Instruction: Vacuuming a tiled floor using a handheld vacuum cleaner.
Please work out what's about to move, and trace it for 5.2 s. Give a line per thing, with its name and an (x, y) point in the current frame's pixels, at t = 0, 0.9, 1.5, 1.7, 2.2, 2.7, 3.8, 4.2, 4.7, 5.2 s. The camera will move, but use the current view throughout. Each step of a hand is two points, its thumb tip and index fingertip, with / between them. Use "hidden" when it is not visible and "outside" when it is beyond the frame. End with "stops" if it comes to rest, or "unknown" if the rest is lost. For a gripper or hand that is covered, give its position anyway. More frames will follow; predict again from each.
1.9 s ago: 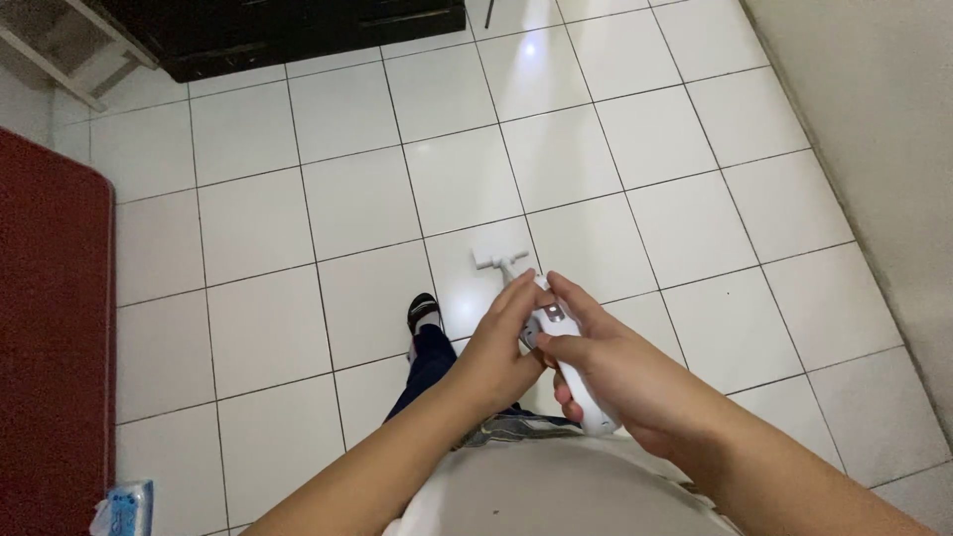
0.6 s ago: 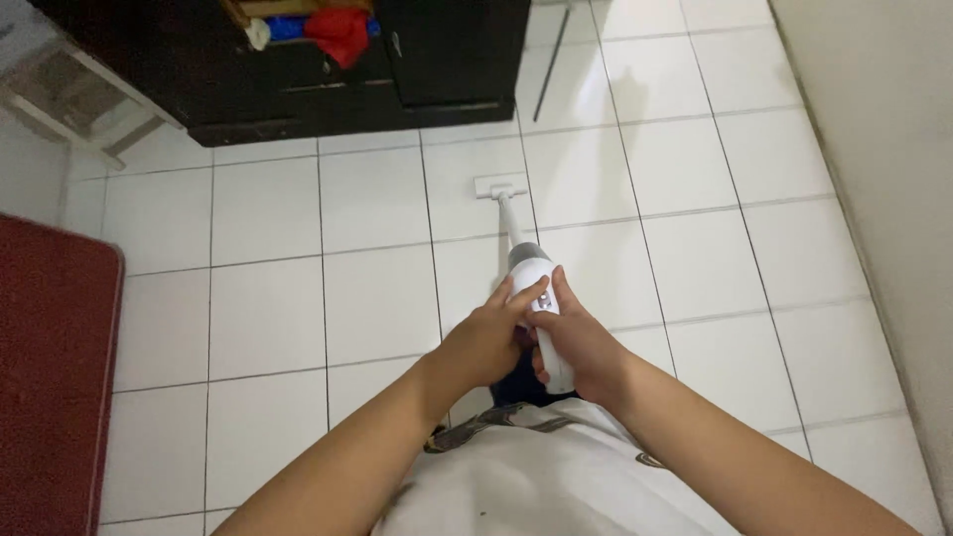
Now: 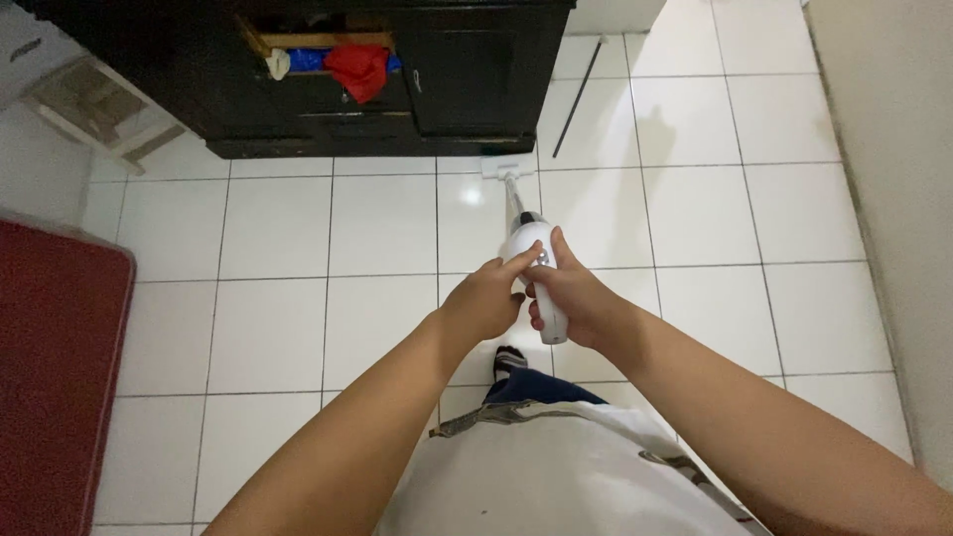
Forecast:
white stick vacuum cleaner: (532, 243) (503, 379) (478, 326) (487, 283) (486, 248) (478, 334) (467, 300) (461, 240) (452, 296) (430, 404)
left hand: (521, 301)/(542, 246) (487, 417)/(508, 370) (466, 372)/(480, 326) (476, 336)/(491, 285) (480, 322)/(495, 256) (465, 391)/(487, 344) (462, 353)/(473, 298) (468, 312)/(470, 237) (441, 369)/(459, 308) (423, 447)/(439, 396)
right hand: (525, 265)/(560, 228) (483, 419)/(538, 349) (459, 378)/(507, 308) (476, 329)/(519, 275) (479, 291)/(520, 242) (459, 384)/(517, 322) (456, 330)/(488, 278) (458, 269)/(488, 223) (446, 335)/(486, 280) (391, 448)/(456, 375)

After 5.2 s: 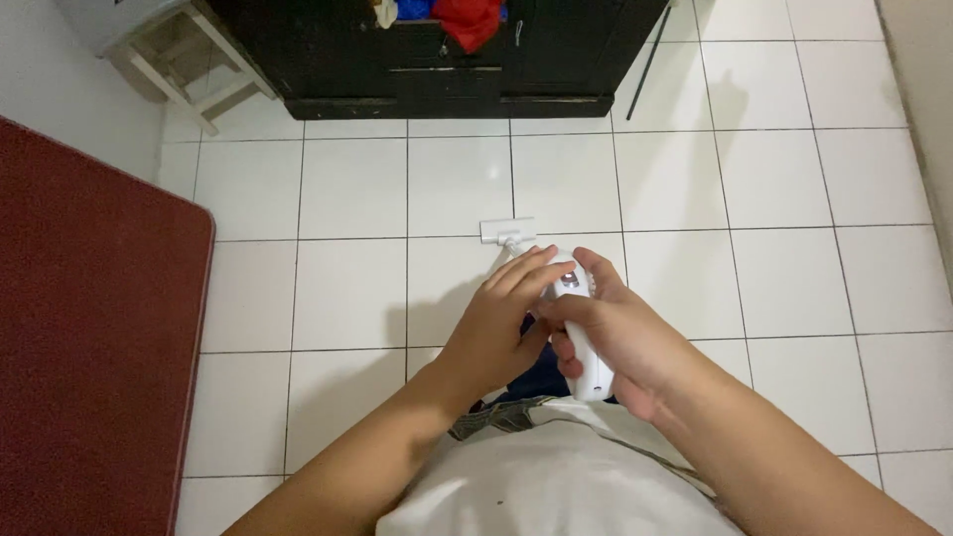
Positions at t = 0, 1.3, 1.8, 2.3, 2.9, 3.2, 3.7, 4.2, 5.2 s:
white stick vacuum cleaner: (561, 275) (539, 174) (554, 245) (528, 219) (523, 176) (527, 190) (532, 245) (509, 221) (506, 183)
left hand: (548, 323)/(573, 265) (516, 239)/(548, 181) (527, 292)/(561, 239) (514, 276)/(533, 231) (508, 239)/(526, 182) (509, 256)/(529, 199) (517, 298)/(535, 239) (493, 272)/(514, 224) (498, 246)/(514, 186)
right hand: (540, 298)/(576, 260) (531, 200)/(567, 166) (536, 273)/(579, 235) (515, 266)/(554, 214) (513, 212)/(545, 173) (515, 228)/(547, 188) (519, 278)/(559, 231) (501, 258)/(533, 213) (499, 214)/(532, 174)

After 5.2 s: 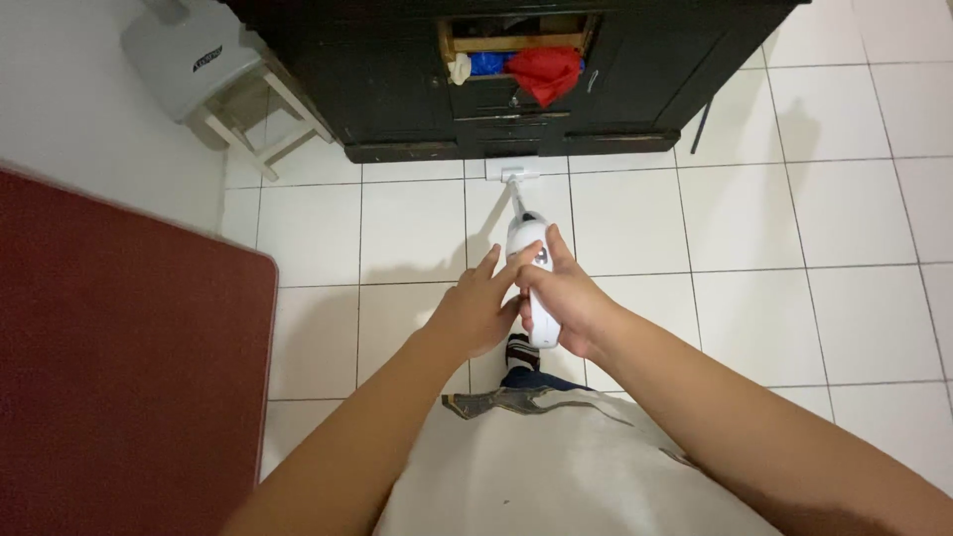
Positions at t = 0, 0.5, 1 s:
white stick vacuum cleaner: (529, 241) (552, 310) (562, 337)
left hand: (519, 305)/(536, 245) (531, 365)/(561, 321) (539, 381)/(567, 332)
right hand: (522, 282)/(556, 228) (547, 369)/(580, 299) (554, 380)/(576, 308)

